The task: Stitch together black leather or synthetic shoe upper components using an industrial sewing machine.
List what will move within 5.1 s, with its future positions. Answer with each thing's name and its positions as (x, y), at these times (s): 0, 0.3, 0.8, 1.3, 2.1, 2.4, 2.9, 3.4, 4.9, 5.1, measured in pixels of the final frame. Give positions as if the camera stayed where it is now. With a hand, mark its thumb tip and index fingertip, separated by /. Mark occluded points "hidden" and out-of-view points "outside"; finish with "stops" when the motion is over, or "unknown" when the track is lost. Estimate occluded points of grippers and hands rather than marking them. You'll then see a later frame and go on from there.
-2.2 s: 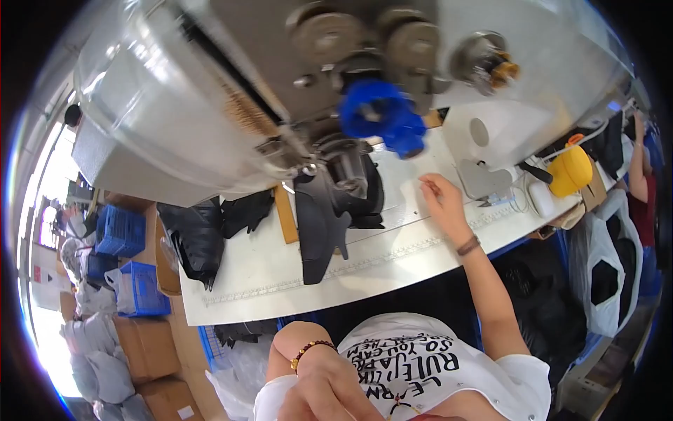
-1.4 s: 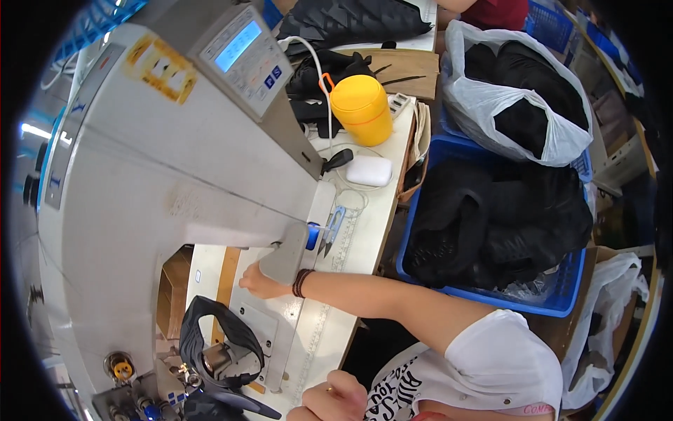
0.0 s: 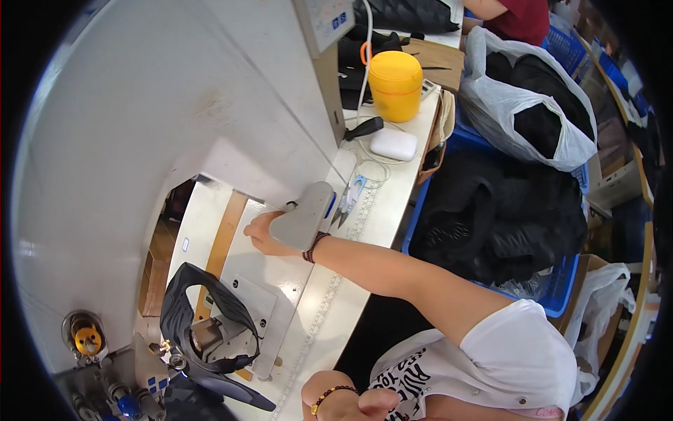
black shoe upper: (210, 337) (210, 337) (210, 337) (210, 337) (210, 337) (210, 337) (210, 337) (210, 337) (232, 367) (231, 372)
left hand: outside outside outside outside outside outside (163, 418)/(157, 418) outside (260, 374)/(222, 364) (233, 378)/(206, 370)
right hand: (260, 237)/(257, 233) (259, 234)/(255, 231) (258, 232)/(254, 229) (259, 231)/(255, 230) (257, 232)/(254, 230) (259, 233)/(257, 232) (260, 235)/(257, 234) (258, 233)/(255, 232) (240, 360)/(207, 338) (241, 357)/(213, 340)

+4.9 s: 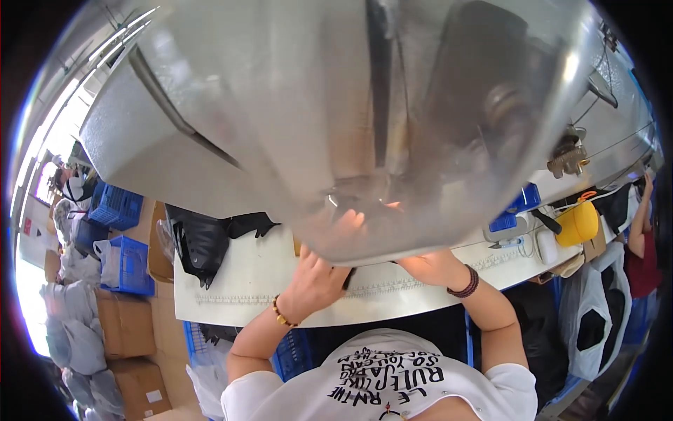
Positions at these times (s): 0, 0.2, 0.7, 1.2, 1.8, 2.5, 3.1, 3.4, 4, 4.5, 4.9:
black shoe upper: (360, 244) (362, 246) (372, 259) (375, 255) (380, 254) (378, 253) (381, 252) (381, 253) (374, 249) (372, 227) (371, 230)
left hand: (352, 269)/(357, 232) (344, 251)/(343, 221) (343, 257)/(353, 240) (341, 245)/(345, 238) (350, 268)/(365, 246) (352, 257)/(360, 247) (358, 259)/(363, 243) (354, 264)/(361, 247) (356, 260)/(359, 246) (357, 249)/(358, 239) (359, 242)/(362, 227)
right hand: (383, 248)/(380, 204) (384, 247)/(379, 210) (385, 249)/(383, 229) (382, 246)/(377, 226) (385, 252)/(388, 228) (384, 250)/(387, 229) (382, 245)/(382, 230) (383, 245)/(385, 232) (383, 244)/(387, 230) (385, 232)/(387, 216) (384, 226)/(385, 216)

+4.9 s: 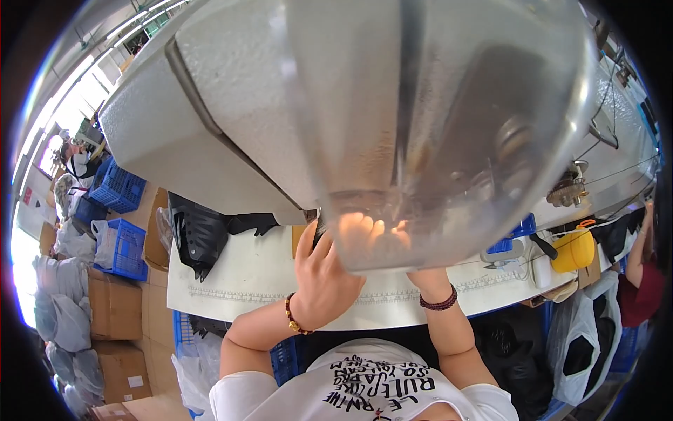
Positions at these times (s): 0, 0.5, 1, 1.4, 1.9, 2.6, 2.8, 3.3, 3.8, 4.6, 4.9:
left hand: (358, 252)/(363, 238) (348, 248)/(351, 240) (337, 244)/(348, 237) (337, 243)/(344, 238) (340, 249)/(346, 240) (314, 235)/(334, 221) (317, 232)/(334, 219) (344, 235)/(345, 214) (343, 248)/(352, 239) (345, 236)/(348, 226) (342, 240)/(347, 228)
right hand: (384, 238)/(386, 228) (384, 235)/(382, 221) (370, 238)/(372, 218) (352, 248)/(359, 230) (403, 241)/(401, 221) (406, 246)/(399, 217) (400, 249)/(394, 216) (385, 247)/(382, 218) (397, 247)/(391, 227) (371, 259)/(375, 241) (372, 254)/(370, 235)

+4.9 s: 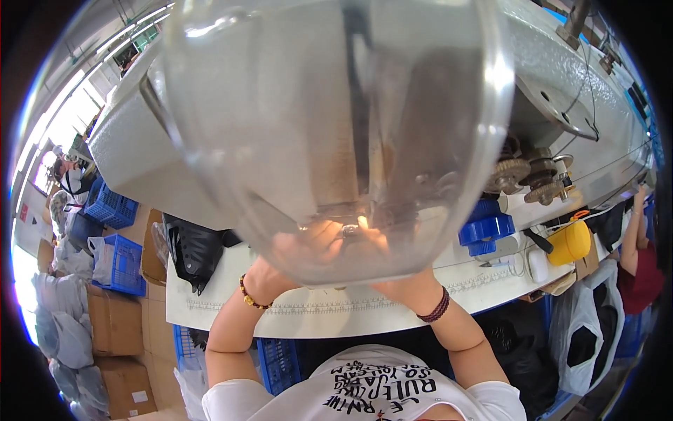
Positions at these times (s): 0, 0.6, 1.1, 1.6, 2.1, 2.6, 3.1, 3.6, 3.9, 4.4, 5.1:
black shoe upper: (355, 253) (353, 258) (369, 265) (366, 242) (369, 243) (368, 244) (324, 240) (356, 278) (367, 275) (352, 280) (356, 275)
left hand: (333, 248)/(337, 236) (326, 242)/(329, 233) (327, 240)/(322, 224) (322, 247)/(333, 234) (322, 246)/(335, 235) (320, 247)/(329, 244) (302, 245)/(314, 227) (347, 271)/(342, 256) (351, 262)/(346, 252) (335, 264)/(338, 258) (333, 263)/(333, 262)
right hand: (363, 260)/(361, 241) (367, 251)/(364, 233) (377, 246)/(380, 223) (377, 229)/(369, 201) (372, 221)/(365, 195) unknown

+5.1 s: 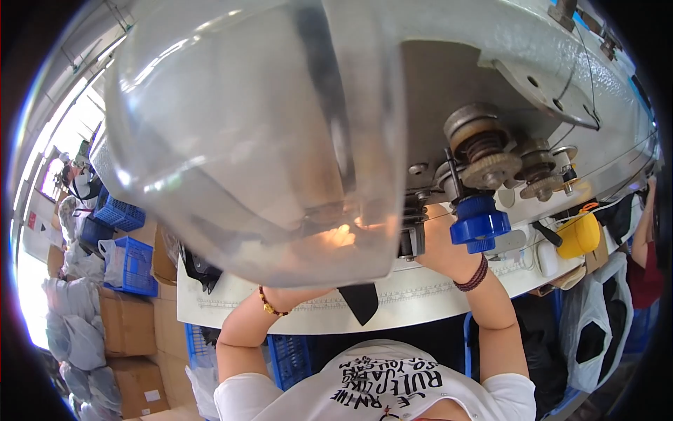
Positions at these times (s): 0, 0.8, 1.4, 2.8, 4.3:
black shoe upper: (363, 272) (352, 272) (348, 241) hidden (358, 244)
left hand: (340, 259)/(339, 259) (329, 262)/(335, 251) (316, 248)/(331, 232) (349, 260)/(351, 250) (334, 233)/(340, 224)
right hand: (395, 235)/(385, 216) (395, 238)/(384, 226) (382, 248)/(374, 237) (358, 277)/(354, 269) (380, 243)/(377, 234)

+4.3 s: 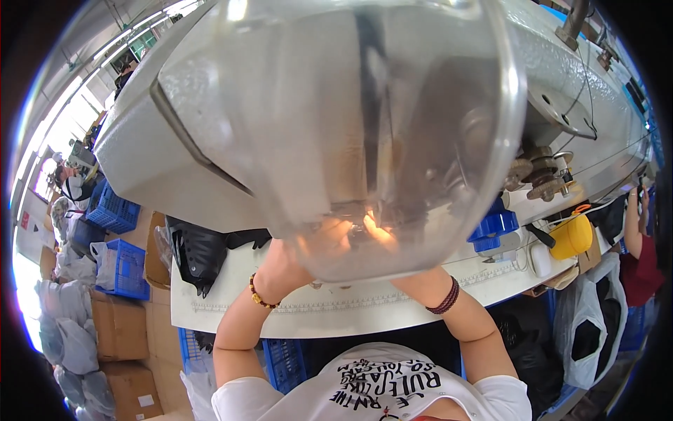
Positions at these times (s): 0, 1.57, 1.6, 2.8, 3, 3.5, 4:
black shoe upper: (355, 247) (367, 261) (369, 262) (335, 232) (378, 229) (384, 231) (386, 235)
left hand: (332, 236)/(339, 227) (344, 260)/(354, 236) (345, 260)/(353, 239) (323, 253)/(319, 219) (344, 264)/(336, 239) (364, 264)/(351, 251) (340, 261)/(345, 255)
right hand: (377, 246)/(374, 237) (376, 249)/(377, 234) (377, 247)/(378, 232) (370, 251)/(370, 244) (387, 240)/(387, 225) (389, 228)/(390, 190) (393, 235)/(388, 220)

